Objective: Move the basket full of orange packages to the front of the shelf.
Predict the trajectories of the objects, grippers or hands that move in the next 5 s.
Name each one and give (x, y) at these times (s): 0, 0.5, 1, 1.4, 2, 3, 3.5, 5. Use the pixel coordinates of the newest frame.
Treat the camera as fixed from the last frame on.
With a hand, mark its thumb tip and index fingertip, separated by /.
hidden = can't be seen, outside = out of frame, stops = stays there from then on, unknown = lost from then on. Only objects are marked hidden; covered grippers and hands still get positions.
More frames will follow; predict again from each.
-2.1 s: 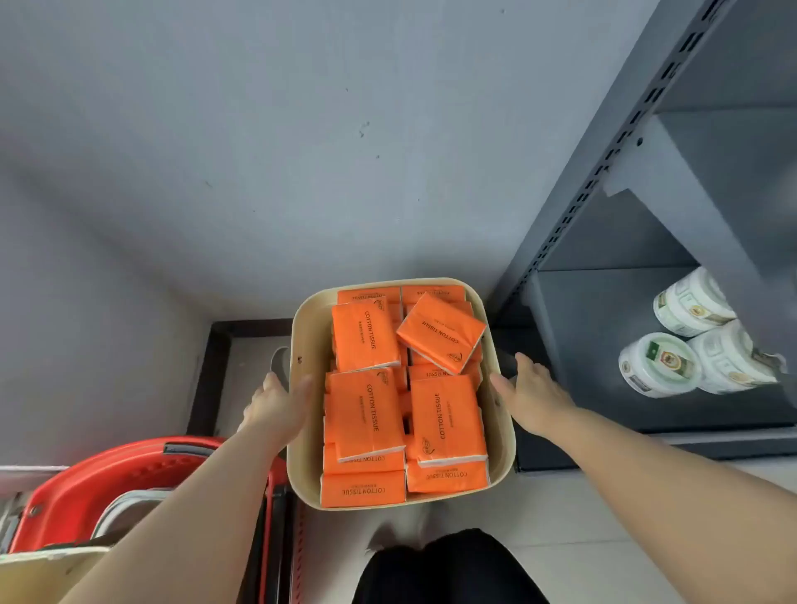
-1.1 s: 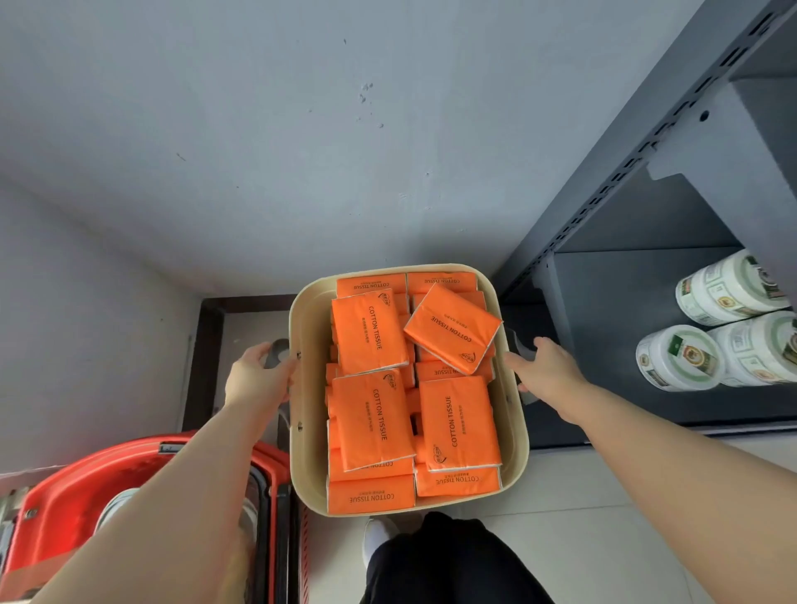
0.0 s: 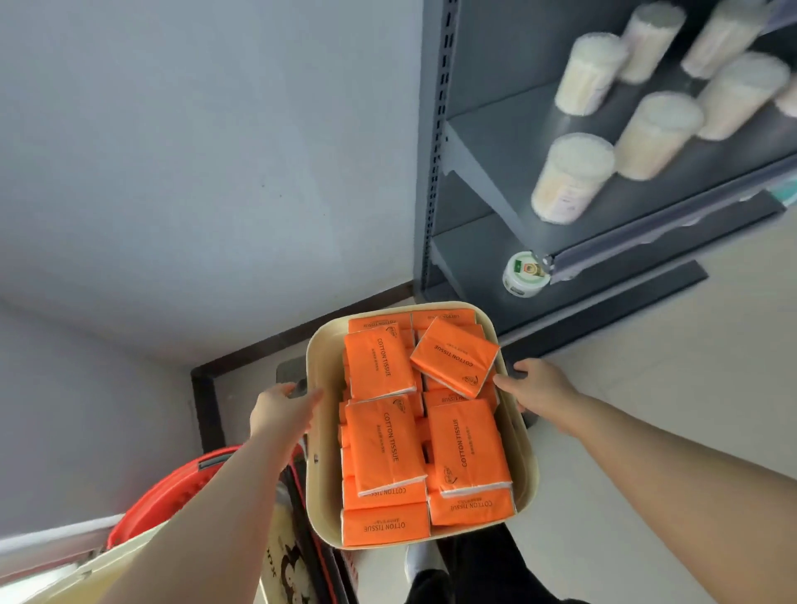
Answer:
beige basket: (420, 426) (607, 477) outside outside outside outside outside outside
left hand: (324, 383)/(296, 379) (532, 381)/(519, 386) outside outside outside outside outside outside
right hand: (494, 375)/(515, 360) (764, 478)/(786, 514) outside outside outside outside outside outside

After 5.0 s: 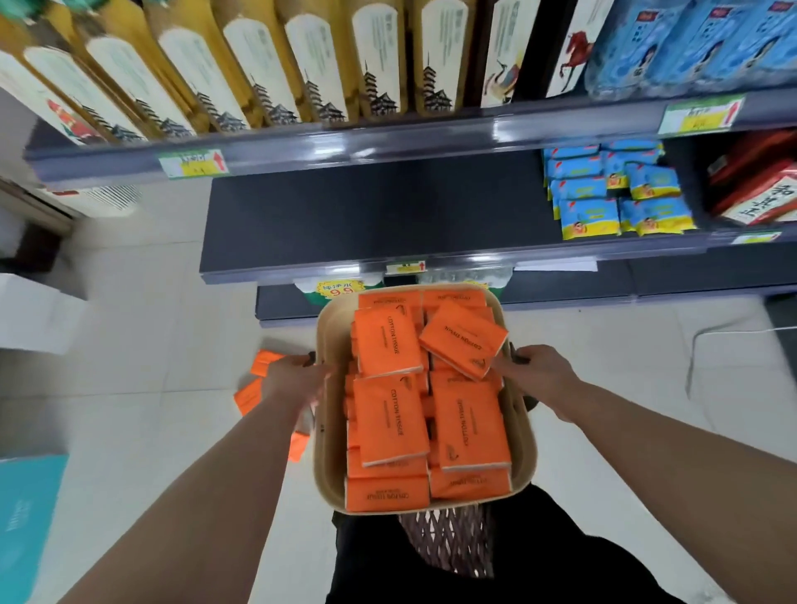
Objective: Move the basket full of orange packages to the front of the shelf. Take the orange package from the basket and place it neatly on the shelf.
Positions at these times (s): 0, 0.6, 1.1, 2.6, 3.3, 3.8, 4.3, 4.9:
beige basket: (425, 400) (483, 366) (470, 372) stops
orange tissue pack: (387, 341) (387, 341) (387, 341) (447, 344) (441, 336) (438, 332) (446, 331) (456, 274)
orange tissue pack: (463, 338) (463, 338) (463, 338) (463, 338) (476, 316) (482, 316) (484, 300) (502, 259)
left hand: (336, 368)/(327, 372) (414, 343)/(399, 336) (418, 348)/(415, 353) (437, 350)/(434, 333) (427, 332)/(421, 320) (448, 335)/(417, 322) (451, 337)/(440, 332) (451, 282)/(440, 267)
right hand: (485, 355)/(510, 377) (532, 327)/(549, 347) (512, 336)/(522, 355) (505, 354)/(507, 336) (476, 340)/(492, 317) (501, 336)/(496, 305) (498, 325)/(493, 306) (523, 299)/(521, 276)

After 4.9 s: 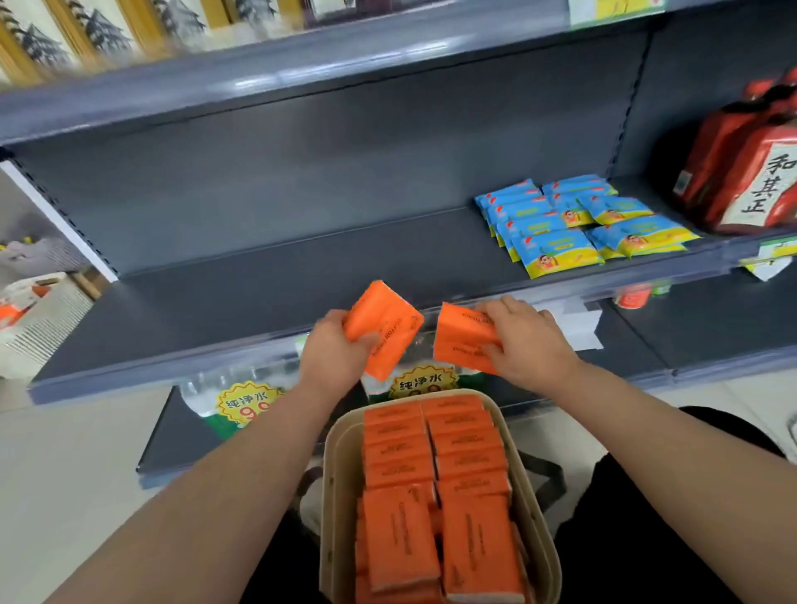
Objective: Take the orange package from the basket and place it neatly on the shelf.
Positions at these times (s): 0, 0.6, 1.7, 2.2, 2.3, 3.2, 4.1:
orange tissue pack: (384, 328) (403, 230) (426, 200) (420, 185) stops
orange tissue pack: (468, 338) (461, 260) (447, 243) (422, 218) (421, 218) (429, 207) (429, 207)
left hand: (372, 333)/(356, 317) (388, 223)/(387, 206) (404, 194)/(410, 171) (359, 197)/(365, 179) (364, 198)/(370, 180) (383, 393)/(387, 375) (391, 441)/(392, 422)
right hand: (488, 343)/(475, 309) (485, 249)/(464, 220) (467, 218)/(445, 197) (437, 199)/(417, 179) (437, 198)/(417, 177) (471, 436)/(452, 419) (493, 513)/(475, 491)

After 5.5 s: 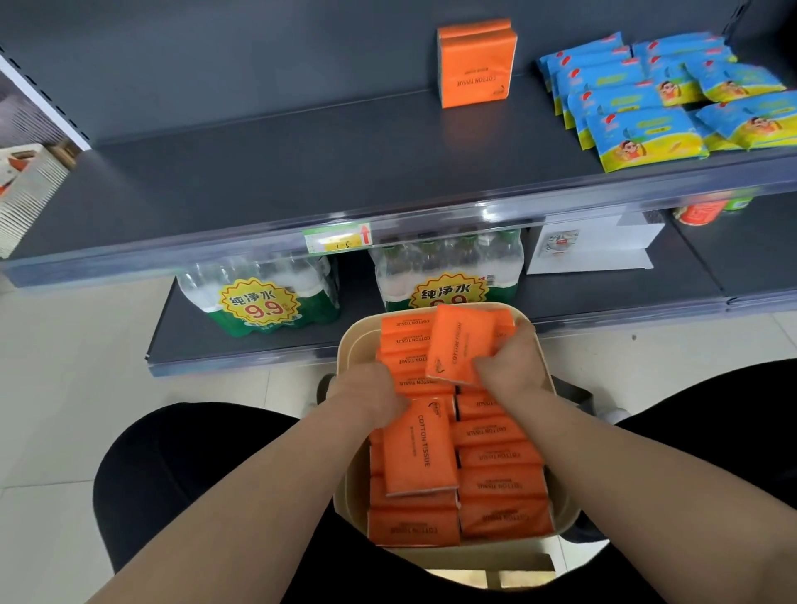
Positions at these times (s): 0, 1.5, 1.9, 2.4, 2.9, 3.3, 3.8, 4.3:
orange tissue pack: (418, 446) (423, 215) (463, 109) (494, 70) (480, 50) stops
orange tissue pack: (462, 345) (537, 242) (534, 156) (520, 150) (484, 131) (476, 114) (476, 115) (485, 92)
left hand: (404, 389)/(393, 392) (410, 231)/(393, 193) (433, 107)/(436, 78) (480, 73)/(480, 33) (426, 47)/(427, 24) (416, 63)/(422, 41) (422, 66)/(429, 35) (440, 317)/(445, 301)
right hand: (464, 354)/(507, 329) (579, 255)/(567, 212) (582, 149)/(561, 95) (565, 131)/(542, 80) (517, 96)/(495, 54) (502, 81)/(473, 25) (500, 86)/(479, 26) (508, 360)/(494, 352)

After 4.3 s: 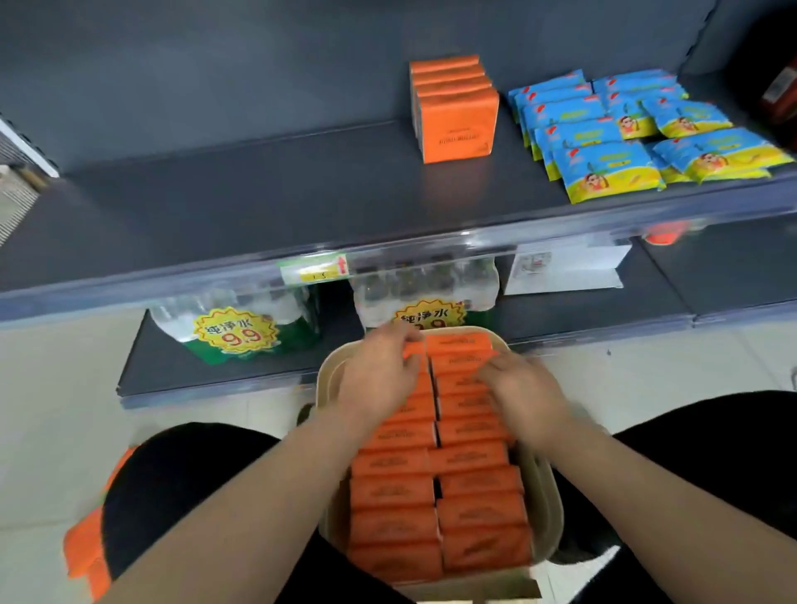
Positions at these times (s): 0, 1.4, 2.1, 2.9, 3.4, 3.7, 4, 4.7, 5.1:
orange tissue pack: hidden (424, 366) (403, 368) (429, 237) (465, 151) (476, 135) (477, 132) (463, 112) (463, 112)
orange tissue pack: hidden (460, 405) (464, 394) (492, 286) (523, 202) (518, 185) (508, 194) (456, 171) (460, 167)
left hand: (417, 349)/(421, 332) (410, 360)/(408, 360) (388, 383)/(391, 342) (407, 250)/(394, 217) (438, 148)/(442, 111) (460, 137)/(463, 102) (466, 135)/(467, 96) (398, 118)/(398, 86) (397, 128)/(401, 91)
right hand: (485, 389)/(471, 380) (481, 390)/(474, 392) (491, 392)/(486, 387) (530, 293)/(519, 254) (584, 190)/(551, 137) (577, 159)/(538, 112) (565, 166)/(524, 122) (482, 147)/(459, 107) (497, 150)/(463, 98)

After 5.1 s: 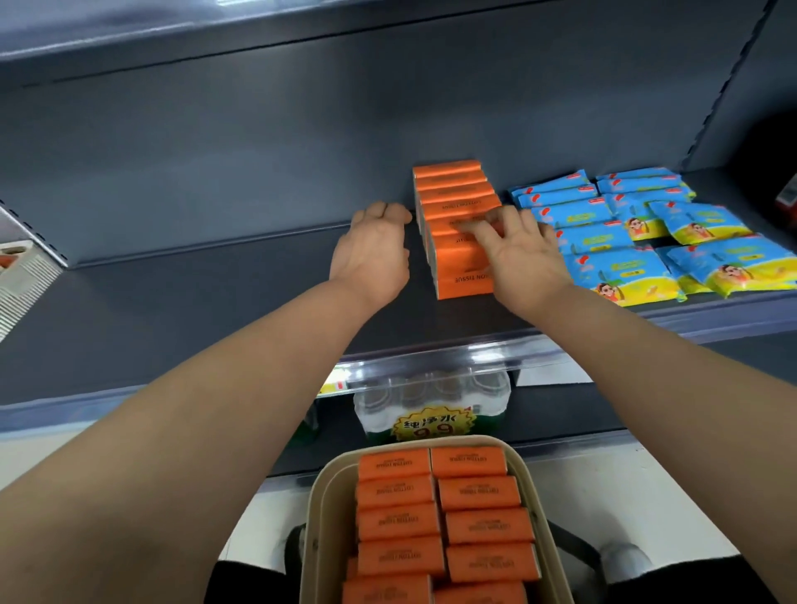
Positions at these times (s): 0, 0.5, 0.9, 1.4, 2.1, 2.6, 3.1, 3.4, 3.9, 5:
orange tissue pack: (464, 265) (476, 246) stops
orange tissue pack: hidden (399, 592) (399, 592) (406, 586) (411, 567) (414, 550) (463, 388) (503, 288) (498, 267) (458, 259)
orange tissue pack: hidden (478, 543) (478, 543) (470, 558) (475, 560) (493, 518) (553, 451) (567, 373) (533, 316) (470, 302)
left hand: (398, 246)/(402, 209) (406, 453)/(409, 417) (386, 543)/(390, 513) (386, 545)/(392, 513) (389, 551)/(392, 539) (394, 539)/(394, 490) (419, 378)/(424, 333) (467, 288)/(473, 242) (474, 274)/(469, 231) (438, 288)/(446, 268)
right hand: (502, 264)/(466, 215) (508, 474)/(476, 432) (483, 560)/(469, 537) (483, 560)/(481, 537) (476, 555)/(470, 487) (513, 517)/(496, 468) (582, 451)/(552, 398) (600, 381)/(571, 327) (561, 317)/(536, 269) (496, 303)/(470, 239)

